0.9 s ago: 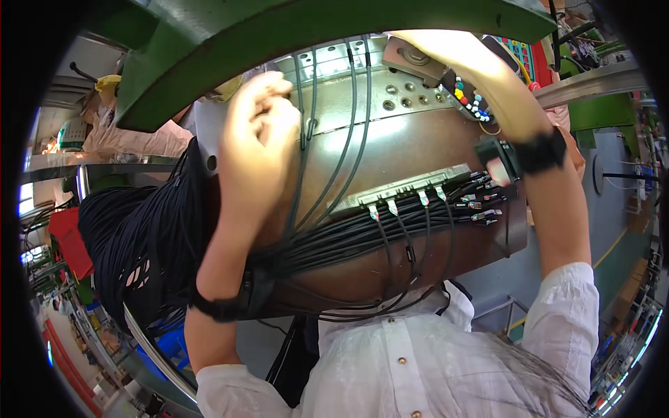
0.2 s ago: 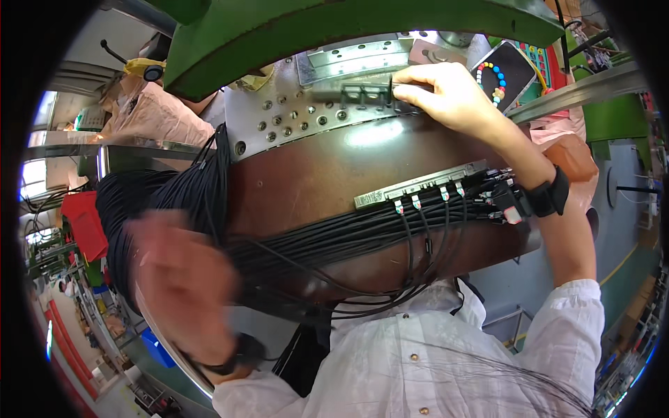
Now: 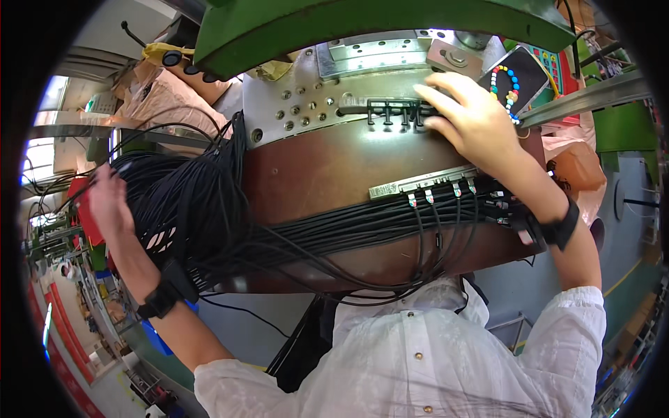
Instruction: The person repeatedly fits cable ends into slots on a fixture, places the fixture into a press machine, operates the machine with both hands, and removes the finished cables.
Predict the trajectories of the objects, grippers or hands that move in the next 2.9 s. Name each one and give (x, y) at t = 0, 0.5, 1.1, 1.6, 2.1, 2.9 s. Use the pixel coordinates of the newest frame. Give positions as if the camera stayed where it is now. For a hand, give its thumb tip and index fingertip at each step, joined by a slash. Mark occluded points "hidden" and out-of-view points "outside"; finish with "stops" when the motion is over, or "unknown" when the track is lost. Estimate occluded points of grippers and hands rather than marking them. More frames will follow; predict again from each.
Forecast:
slotted metal fixture bar: (426, 182) (390, 48) hidden hidden hidden hidden
bunch of four black cables with white connectors: (420, 268) (411, 174) (375, 143) stops
left hand: (101, 173)/(107, 168) (420, 129)/(440, 159) (359, 52)/(358, 33) (353, 56)/(347, 47) (351, 55)/(340, 25) (311, 283)/(305, 272)
right hand: (432, 118)/(424, 93) (408, 52)/(401, 39) (414, 48)/(412, 38) (420, 50)/(426, 39) (413, 44)/(423, 28) (498, 259)/(513, 240)

